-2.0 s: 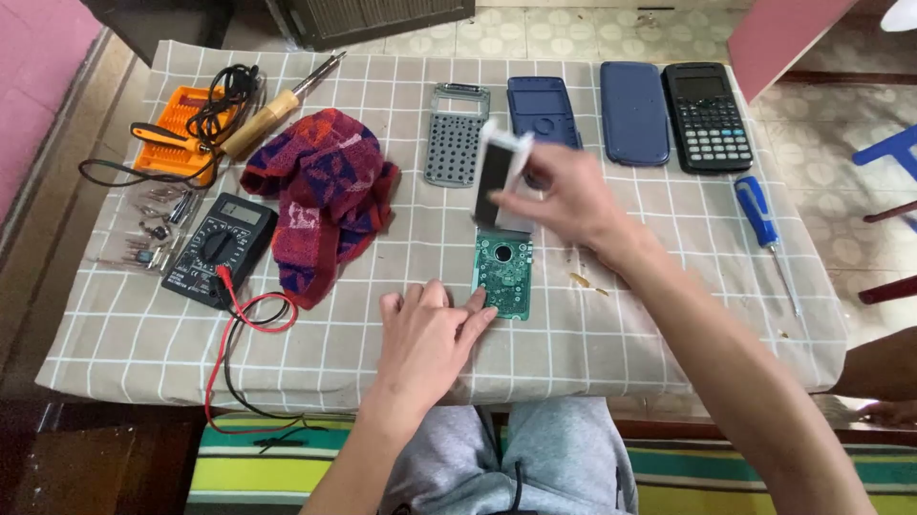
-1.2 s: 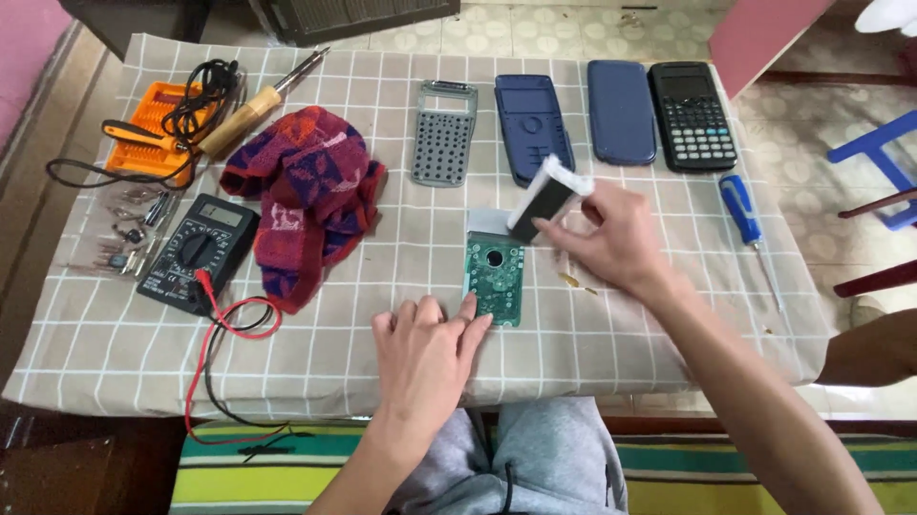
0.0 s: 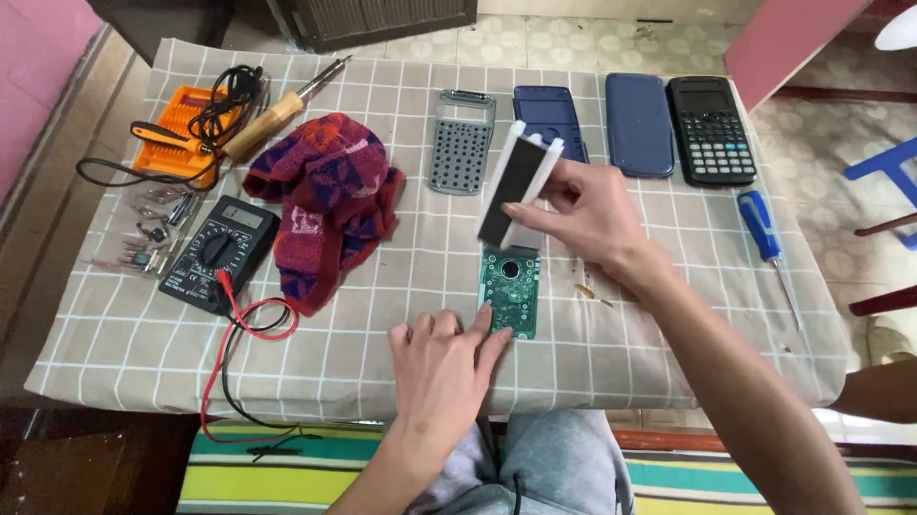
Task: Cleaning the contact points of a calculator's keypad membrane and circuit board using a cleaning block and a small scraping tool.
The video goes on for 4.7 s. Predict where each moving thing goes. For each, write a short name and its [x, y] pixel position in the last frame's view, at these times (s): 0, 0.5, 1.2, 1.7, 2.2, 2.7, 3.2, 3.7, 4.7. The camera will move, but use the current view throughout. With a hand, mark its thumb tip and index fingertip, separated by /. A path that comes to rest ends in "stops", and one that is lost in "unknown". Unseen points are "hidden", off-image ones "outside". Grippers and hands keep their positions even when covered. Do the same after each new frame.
white and black cleaning brush block: [519, 187] [557, 213] [528, 203] [534, 225] [545, 226] [569, 286] [583, 281] [542, 303] [557, 298]
green calculator circuit board with display: [509, 283] [513, 306] [508, 293] [508, 284] [509, 282] [512, 278] [516, 280] [509, 280] [509, 279]
left hand: [506, 334]/[488, 311] [489, 307]/[472, 257] [504, 316]/[485, 300] [513, 334]/[474, 302] [509, 332]/[470, 306] [496, 331]/[479, 299] [503, 389]/[488, 323] [502, 373]/[483, 323] [502, 380]/[481, 325]
right hand: [511, 209]/[515, 186] [545, 239]/[554, 204] [525, 220]/[551, 200] [536, 250]/[557, 228] [537, 252]/[554, 221] [561, 319]/[580, 281] [563, 303]/[594, 271] [533, 326]/[563, 282] [547, 319]/[566, 289]

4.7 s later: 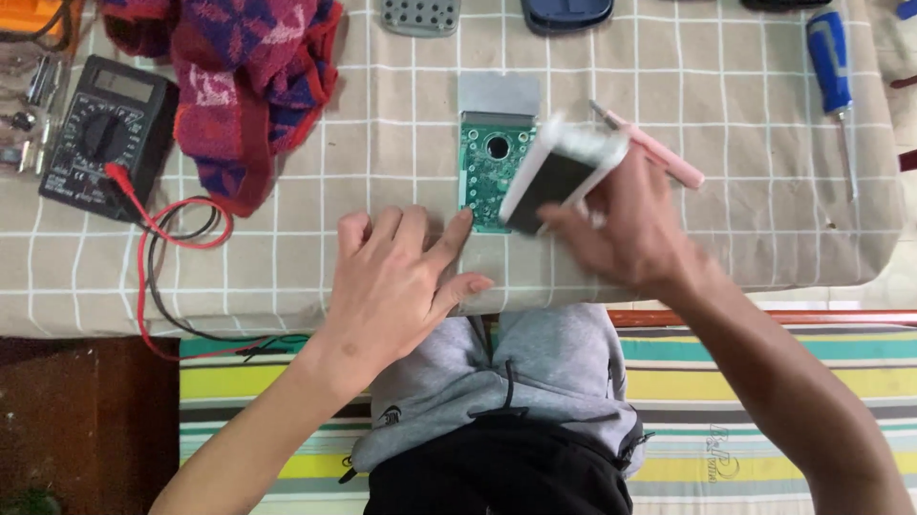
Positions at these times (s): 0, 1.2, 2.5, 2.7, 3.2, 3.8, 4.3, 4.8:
white and black cleaning brush block: [559, 175] [466, 89] outside outside [465, 88] [501, 59] [566, 47] [472, 104]
green calculator circuit board with display: [496, 153] [474, 180] [458, 151] [461, 150] [461, 179] [457, 169] [461, 159] [468, 179]
left hand: [489, 280]/[463, 214] [476, 264]/[463, 222] [472, 260]/[458, 222] [471, 261]/[457, 223] [468, 259]/[456, 226] [465, 259]/[460, 228] [472, 258]/[458, 230] [373, 165]/[372, 148]
right hand: [545, 203]/[571, 161] [466, 123]/[502, 94] [524, 17]/outside [541, 41]/outside [464, 126]/[511, 96] [498, 92]/[529, 59] [556, 82]/[598, 54] [477, 128]/[496, 79]

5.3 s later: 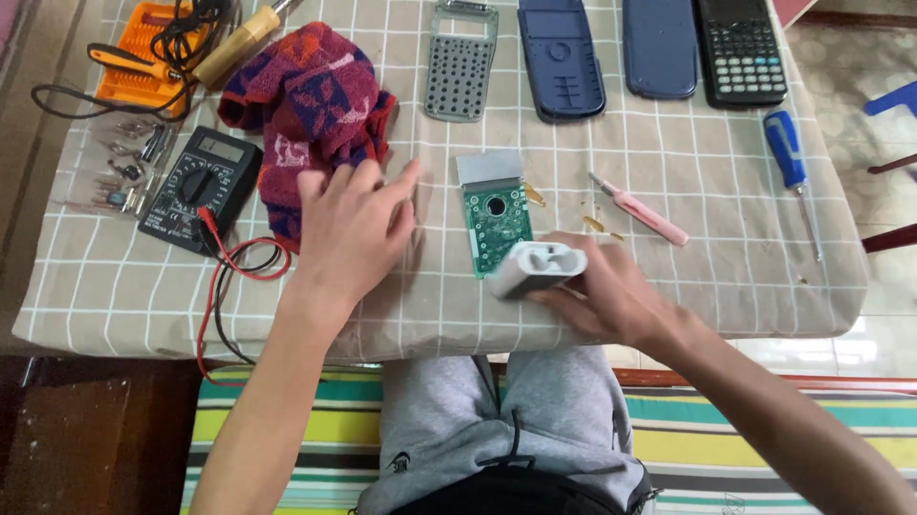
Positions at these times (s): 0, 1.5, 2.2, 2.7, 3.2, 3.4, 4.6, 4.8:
white and black cleaning brush block: [534, 269] [748, 238] [748, 238] [748, 238] [781, 230] [700, 172] [519, 159] [552, 126]
green calculator circuit board with display: [494, 213] [494, 214] [485, 233] [467, 259] [485, 258] stops
left hand: [404, 207]/[418, 170] [482, 258]/[470, 247] [460, 241]/[440, 263] [462, 311]/[426, 276] [484, 242]/[449, 214] [489, 274]/[462, 238] [496, 326]/[456, 286] [493, 327]/[456, 286]
right hand: [535, 290]/[540, 239] [541, 232]/[520, 245] [472, 287]/[484, 268] [753, 234]/[804, 234] [752, 217]/[781, 242] [654, 196]/[679, 187] [490, 187]/[515, 159] [519, 143]/[555, 127]

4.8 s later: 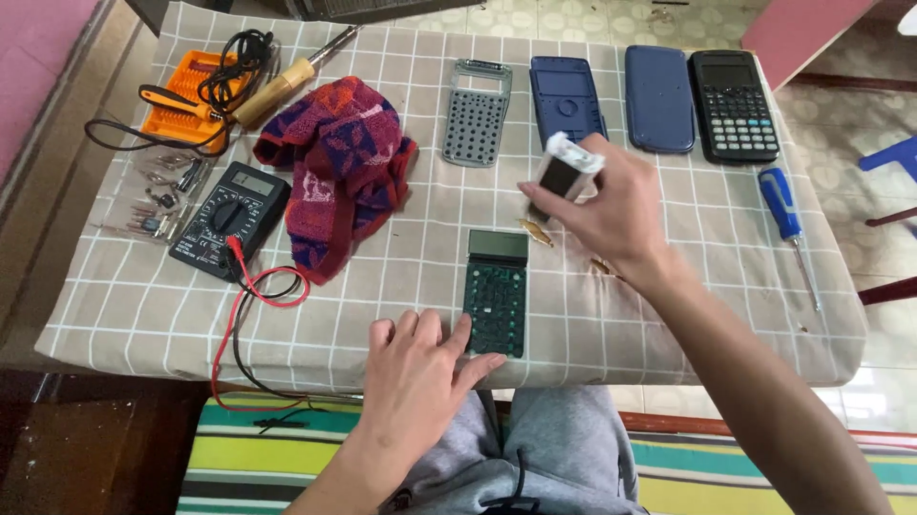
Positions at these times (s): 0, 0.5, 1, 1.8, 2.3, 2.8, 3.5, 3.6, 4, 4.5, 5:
white and black cleaning brush block: [562, 177] [500, 221] [537, 200] [513, 217] [518, 233] [565, 192] [498, 242] [514, 238] [581, 223] [503, 247] [588, 238]
left hand: [500, 362]/[464, 320] [501, 363]/[466, 320] [498, 362]/[466, 322] [492, 363]/[466, 323] [497, 359]/[468, 321] [494, 362]/[468, 324] [498, 362]/[467, 321] [503, 358]/[464, 320] [512, 355]/[460, 333] [515, 352]/[461, 330] [505, 345]/[460, 352]
right hand: [529, 189]/[563, 176] [466, 247]/[490, 220] [506, 216]/[545, 204] [486, 251]/[502, 215] [491, 262]/[496, 227] [524, 230]/[543, 181] [481, 279]/[476, 242] [497, 275]/[493, 233] [559, 250]/[564, 219] [486, 280]/[488, 240] [574, 270]/[575, 228]

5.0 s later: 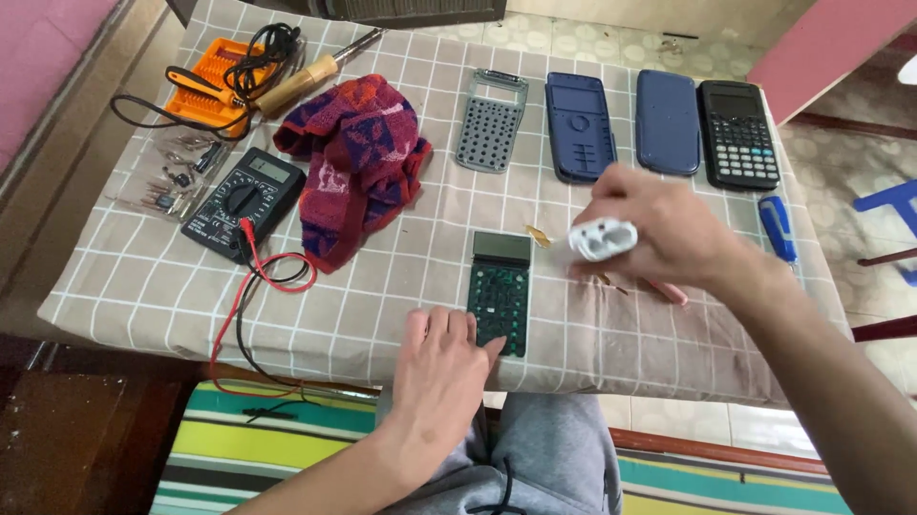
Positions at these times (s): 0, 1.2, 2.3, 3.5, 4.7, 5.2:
white and black cleaning brush block: [595, 242] [525, 196] [552, 253] [729, 238] [640, 246] [531, 292]
left hand: [504, 346]/[458, 350] [501, 351]/[461, 341] [509, 355]/[463, 348] [508, 366]/[463, 320] [456, 341]/[456, 312] [504, 419]/[484, 431]
right hand: [577, 276]/[580, 236] [504, 216]/[532, 192] [532, 279]/[538, 240] [691, 238]/[769, 254] [608, 271]/[620, 252] [513, 306]/[534, 292]

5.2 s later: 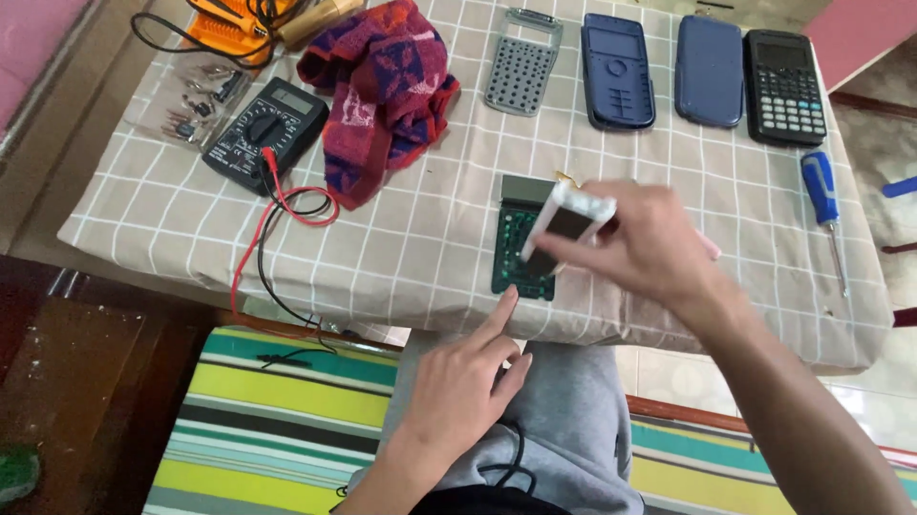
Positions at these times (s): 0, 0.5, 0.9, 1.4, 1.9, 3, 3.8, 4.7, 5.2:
white and black cleaning brush block: [565, 229] [580, 168] [599, 168] [560, 159] [556, 187] [597, 172] [565, 246] [692, 362] [705, 313]
green calculator circuit board with display: [523, 240] [527, 239] [525, 238] [525, 241] [530, 245] [540, 246] [541, 238] [579, 222] [579, 222]
left hand: [528, 359]/[507, 372] [547, 388]/[501, 392] [556, 386]/[502, 386] [561, 383]/[505, 384] [561, 377]/[505, 383] [572, 370]/[511, 365] [568, 351]/[514, 351] [615, 418]/[614, 298] [643, 366]/[630, 326]
right hand: [545, 242]/[567, 230] [554, 182]/[581, 169] [584, 184]/[598, 168] [537, 174]/[553, 154] [543, 213]/[549, 179] [574, 183]/[591, 172] [538, 262]/[555, 245] [714, 423]/[657, 341] [688, 370]/[663, 277]

